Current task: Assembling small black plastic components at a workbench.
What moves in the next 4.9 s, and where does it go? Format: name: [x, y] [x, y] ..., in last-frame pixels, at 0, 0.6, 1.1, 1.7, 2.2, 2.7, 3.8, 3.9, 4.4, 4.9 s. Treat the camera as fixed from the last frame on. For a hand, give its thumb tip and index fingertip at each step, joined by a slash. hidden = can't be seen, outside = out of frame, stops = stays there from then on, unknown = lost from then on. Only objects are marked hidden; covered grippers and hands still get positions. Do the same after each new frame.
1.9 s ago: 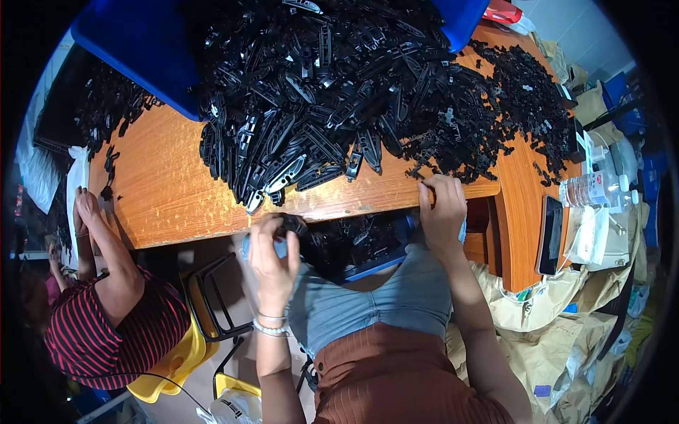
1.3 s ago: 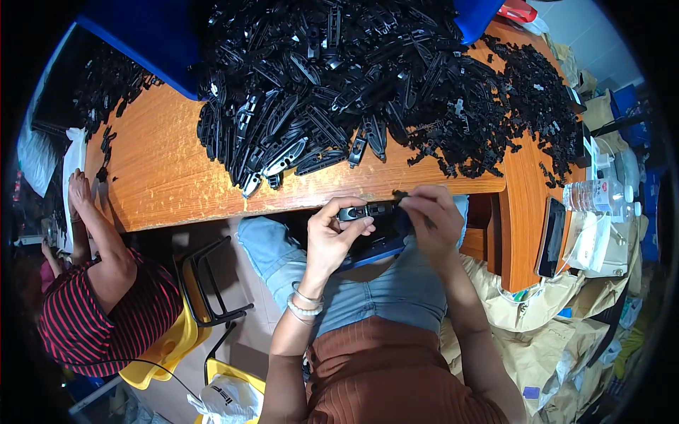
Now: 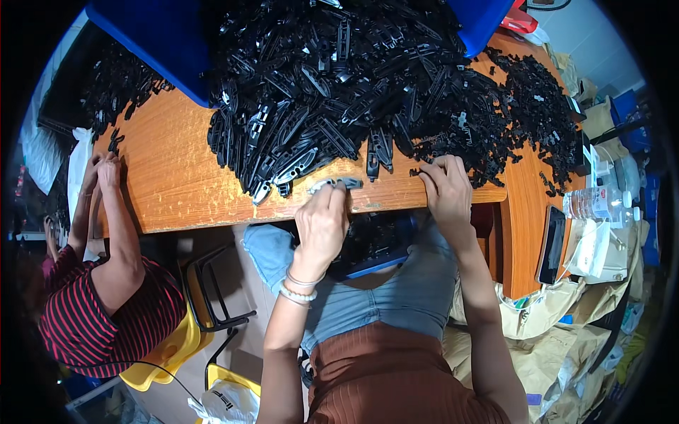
long black plastic housing: [335, 185] [361, 216] [367, 226] hidden hidden hidden hidden hidden hidden hidden
long black plastic housing: [336, 137] [336, 137] [336, 137] [333, 134] [350, 195] [347, 200] [365, 231] [365, 231] hidden hidden
long black plastic housing: [296, 166] [296, 166] [296, 166] [296, 166] [296, 166] [296, 166] [296, 166] [296, 166] [297, 168] [365, 211]
small black plastic clip: [416, 172] [380, 211] hidden hidden hidden hidden hidden hidden hidden hidden
small black plastic clip: hidden hidden hidden hidden hidden [405, 160] [379, 228] [378, 227] hidden hidden
small black plastic clip: hidden hidden hidden hidden hidden hidden [420, 169] [420, 169] [416, 171] [396, 204]
left hand: [340, 201]/[342, 191] [362, 227]/[354, 211] [367, 235]/[366, 222] [335, 156]/[344, 126] [351, 204]/[343, 193] [352, 209]/[340, 199] [365, 234]/[363, 220] [366, 236]/[364, 222] [296, 177]/[287, 161] [365, 227]/[362, 205]
right hand: [426, 173]/[427, 167] [391, 220]/[388, 213] [386, 230]/[385, 213] [428, 164]/[429, 155] [408, 165]/[406, 158] [418, 165]/[419, 156] [382, 239]/[377, 222] [382, 240]/[377, 222] [423, 170]/[419, 162] [406, 203]/[399, 196]

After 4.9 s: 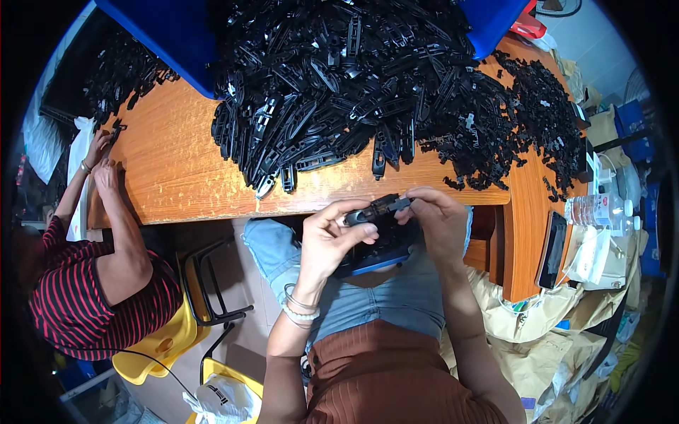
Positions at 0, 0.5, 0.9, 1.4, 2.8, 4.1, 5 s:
long black plastic housing: [371, 210] [378, 228] [366, 232] [387, 245] hidden hidden hidden
long black plastic housing: [379, 159] [379, 159] [379, 159] [379, 159] [370, 231] hidden hidden
long black plastic housing: [390, 147] [390, 147] [390, 147] [390, 147] [390, 147] [370, 179] [377, 217]
small black plastic clip: [401, 204] [387, 222] [382, 228] hidden hidden hidden hidden
small black plastic clip: hidden hidden hidden hidden hidden [451, 147] [395, 211]
left hand: [368, 226]/[366, 204] [378, 244]/[373, 199] [380, 241]/[379, 222] [375, 242]/[380, 235] [378, 242]/[373, 223] [375, 186]/[370, 177] [378, 223]/[382, 207]
right hand: [411, 204]/[404, 196] [398, 224]/[393, 213] [402, 230]/[398, 220] [388, 249]/[384, 236] [398, 229]/[398, 224] [448, 150]/[449, 145] [395, 225]/[393, 206]

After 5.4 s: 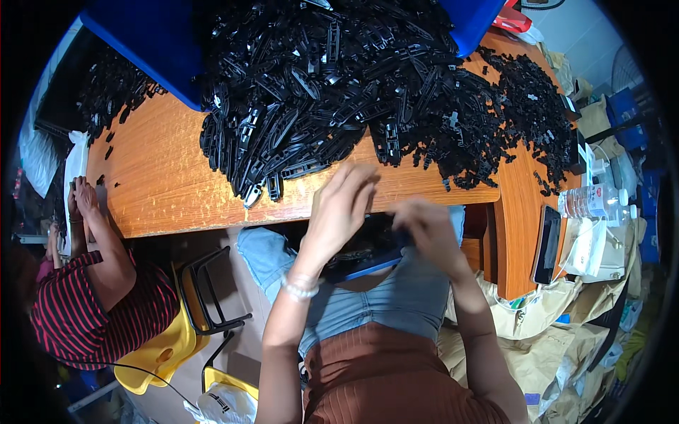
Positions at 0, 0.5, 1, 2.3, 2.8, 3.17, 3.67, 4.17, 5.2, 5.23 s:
long black plastic housing: [380, 144] [364, 163] [360, 207] hidden hidden hidden hidden hidden hidden hidden
long black plastic housing: hidden hidden [365, 146] [365, 140] [373, 207] [369, 214] hidden hidden hidden hidden
long black plastic housing: [393, 143] [393, 143] [393, 143] [393, 143] [393, 143] [393, 143] [393, 143] [393, 147] [375, 205] [377, 207]
small black plastic clip: hidden [420, 146] [374, 201] hidden hidden hidden hidden hidden hidden hidden
small black plastic clip: hidden hidden hidden [412, 148] [388, 202] hidden hidden hidden hidden hidden
small black plastic clip: hidden hidden hidden hidden hidden hidden hidden [441, 143] [388, 200] [388, 203]
left hand: [371, 188]/[374, 174] [363, 182]/[363, 167] [360, 216]/[355, 198] [369, 151]/[355, 121] [377, 219]/[375, 199] [375, 224]/[375, 207] [349, 244]/[353, 235] [396, 157]/[378, 161] [381, 210]/[377, 194] [380, 211]/[376, 195]
right hand: [403, 212]/[396, 206] [427, 147]/[425, 145] [385, 204]/[382, 195] [412, 154]/[415, 149] [403, 205]/[396, 195] [394, 215]/[390, 203] [396, 234]/[391, 225] [445, 146]/[442, 140] [406, 204]/[402, 199] [406, 205]/[402, 200]

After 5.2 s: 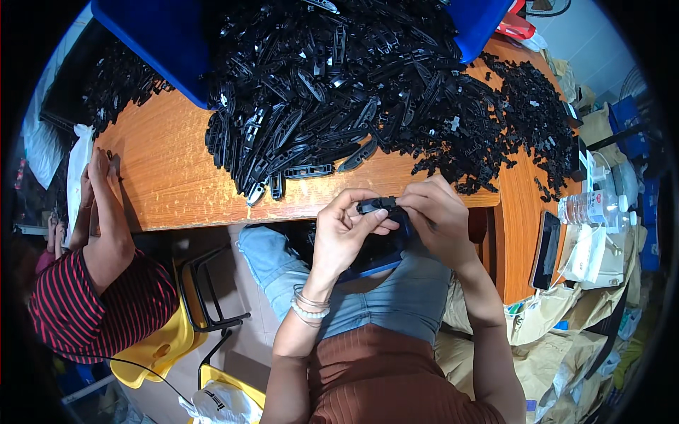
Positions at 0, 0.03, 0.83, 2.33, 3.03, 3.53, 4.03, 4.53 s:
long black plastic housing: [358, 156] [358, 156] [363, 152] [359, 238] hidden hidden hidden hidden
long black plastic housing: [309, 171] [309, 171] [309, 171] [309, 171] [316, 180] [347, 217] [353, 222] hidden
small black plastic clip: hidden hidden hidden hidden [398, 155] [362, 215] hidden hidden
left hand: [382, 211]/[379, 196] [381, 212]/[378, 196] [357, 168]/[356, 155] [364, 242]/[367, 229] [319, 195]/[319, 178] [360, 228]/[356, 211] [356, 228]/[355, 215] [345, 179]/[340, 159]
right hand: [407, 205]/[403, 201] [407, 206]/[403, 202] [412, 141]/[412, 133] [378, 242]/[373, 228] [407, 155]/[407, 150] [378, 211]/[373, 208] [374, 226]/[372, 204] [413, 155]/[413, 154]

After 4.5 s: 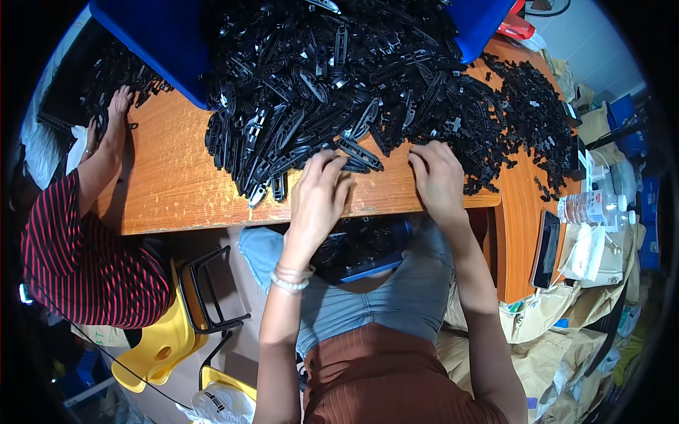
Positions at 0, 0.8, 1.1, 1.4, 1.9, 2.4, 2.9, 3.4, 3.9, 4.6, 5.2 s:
long black plastic housing: [349, 164] [365, 194] [368, 210] [367, 210] [364, 232] hidden hidden hidden hidden hidden hidden
long black plastic housing: [360, 153] [360, 153] [360, 153] [360, 153] [360, 153] [360, 153] [368, 161] [361, 205] [362, 247] hidden hidden
long black plastic housing: hidden hidden hidden hidden hidden hidden hidden hidden hidden [286, 169] [332, 197]
small black plastic clip: hidden [392, 191] [380, 204] hidden hidden hidden hidden hidden hidden hidden hidden
small black plastic clip: hidden [407, 154] [407, 154] [407, 154] [407, 154] [407, 154] [404, 161] [369, 201] hidden hidden hidden
left hand: [348, 180]/[343, 159] [365, 204]/[360, 190] [376, 220]/[370, 201] [374, 218]/[369, 205] [367, 240]/[363, 226] [356, 242]/[359, 231] [355, 177]/[364, 157] [368, 214]/[369, 198] [357, 246]/[363, 235] [303, 180]/[296, 165] [340, 198]/[331, 183]
right hand: [415, 156]/[415, 154] [402, 183]/[392, 174] [395, 205]/[392, 196] [394, 208]/[391, 193] [376, 239]/[378, 222] [379, 245]/[370, 236] [410, 163]/[415, 156] [387, 209]/[380, 197] [376, 253]/[370, 234] [425, 149]/[428, 147] [418, 145]/[419, 139]

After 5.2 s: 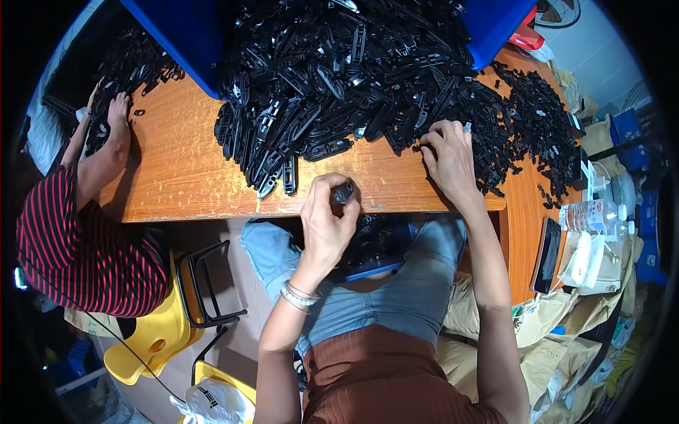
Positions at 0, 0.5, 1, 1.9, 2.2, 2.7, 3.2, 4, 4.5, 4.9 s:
long black plastic housing: [343, 193] [367, 198] [366, 212] hidden hidden hidden hidden hidden hidden hidden
long black plastic housing: [328, 149] [328, 149] [328, 149] [327, 147] [343, 167] [349, 174] [351, 180] [365, 206] [369, 211] hidden
small black plastic clip: hidden [413, 176] [378, 207] hidden hidden hidden hidden hidden hidden hidden
small black plastic clip: hidden hidden hidden hidden [427, 176] [397, 160] [396, 162] [381, 201] [387, 208] hidden
left hand: [351, 195]/[342, 179] [373, 207]/[366, 191] [375, 220]/[373, 204] [349, 164]/[339, 148] [343, 178]/[340, 170] [342, 186]/[339, 174] [350, 189]/[340, 178] [379, 213]/[374, 194] [371, 220]/[373, 208] [351, 176]/[350, 164]
right hand: [427, 146]/[429, 141] [409, 176]/[403, 165] [392, 208]/[389, 199] [458, 204]/[470, 188] [432, 186]/[440, 170] [406, 163]/[409, 154] [409, 169]/[409, 158] [392, 199]/[390, 195] [387, 219]/[382, 200] [388, 224]/[382, 213]

